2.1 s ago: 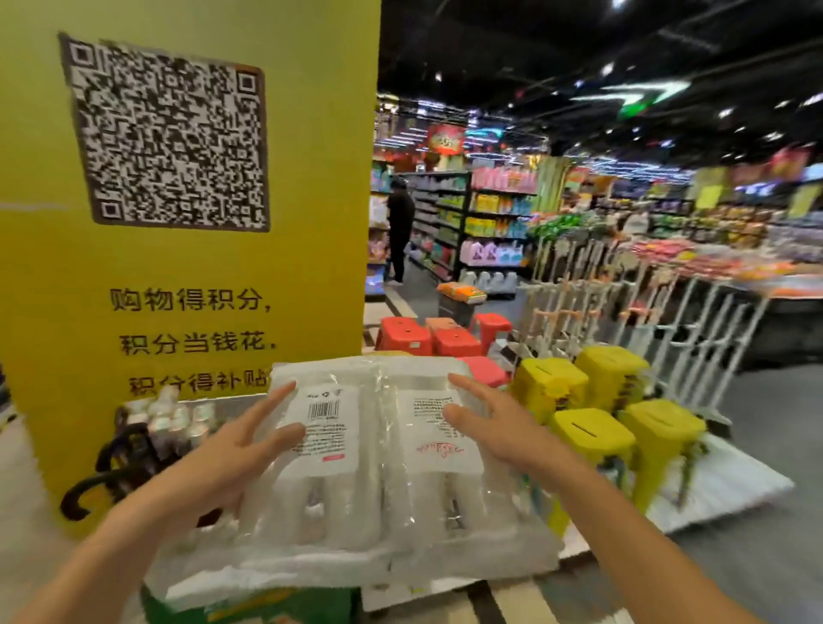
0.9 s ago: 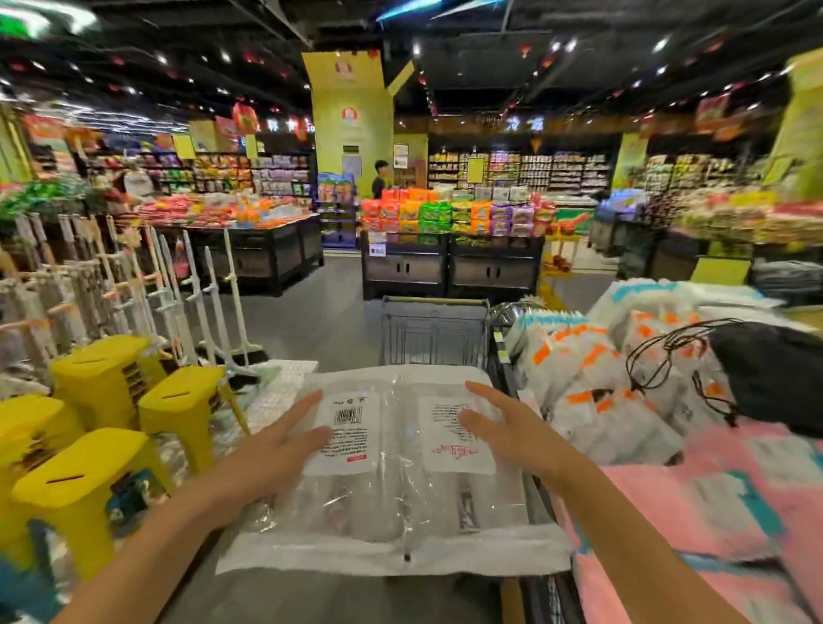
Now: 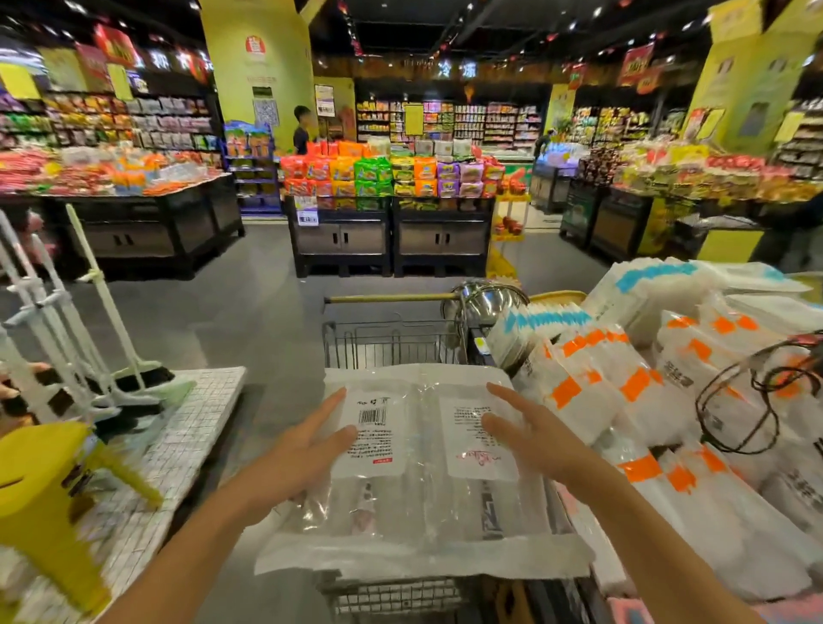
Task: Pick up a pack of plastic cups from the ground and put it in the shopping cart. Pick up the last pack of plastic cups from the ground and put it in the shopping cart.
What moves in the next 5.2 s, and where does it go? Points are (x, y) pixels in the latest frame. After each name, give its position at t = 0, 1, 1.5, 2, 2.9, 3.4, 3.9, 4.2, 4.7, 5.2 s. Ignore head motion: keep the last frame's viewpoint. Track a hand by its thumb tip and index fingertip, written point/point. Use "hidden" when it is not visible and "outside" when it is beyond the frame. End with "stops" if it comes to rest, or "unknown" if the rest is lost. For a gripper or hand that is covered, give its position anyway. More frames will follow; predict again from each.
clear pack of plastic cups: (422, 466) (400, 404) (402, 416) stops
left hand: (358, 420)/(348, 379) (372, 395)/(366, 377) (379, 410)/(370, 390) (364, 343)/(356, 335) outside unknown
right hand: (480, 411)/(485, 381) (426, 390)/(431, 378) (425, 401)/(430, 389) (412, 341)/(410, 333) outside unknown

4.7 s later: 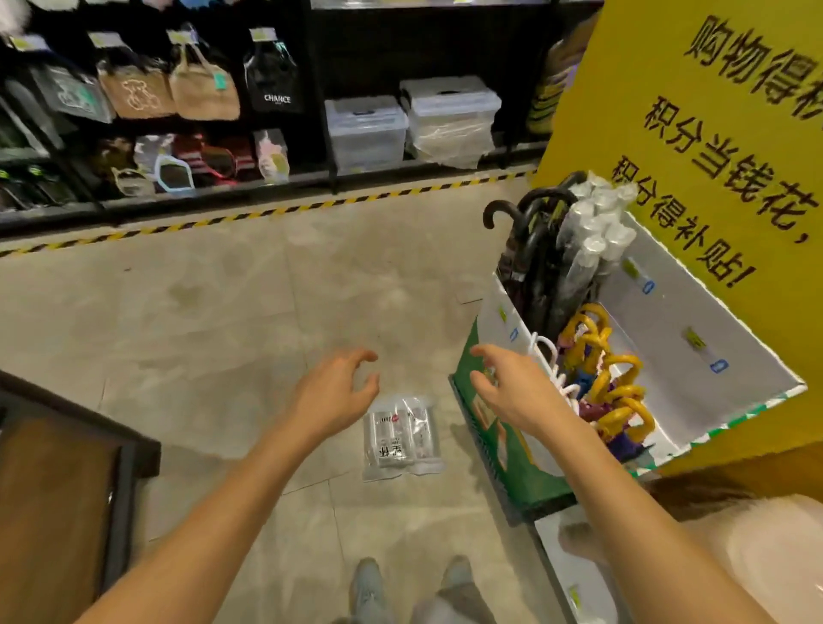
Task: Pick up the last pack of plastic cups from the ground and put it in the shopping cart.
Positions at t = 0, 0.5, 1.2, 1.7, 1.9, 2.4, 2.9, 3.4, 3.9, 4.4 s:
clear pack of plastic cups: (401, 436) (401, 436) (401, 436) (367, 357) (325, 270) (58, 118) outside hidden hidden hidden
left hand: (377, 374)/(376, 355) (384, 373)/(376, 354) (384, 430)/(375, 412) (346, 347)/(333, 329) (294, 261)/(280, 237) outside unknown
right hand: (474, 369)/(471, 347) (443, 363)/(444, 349) (419, 426)/(421, 407) (390, 337)/(390, 316) (355, 245)/(352, 220) (90, 32)/outside outside unknown

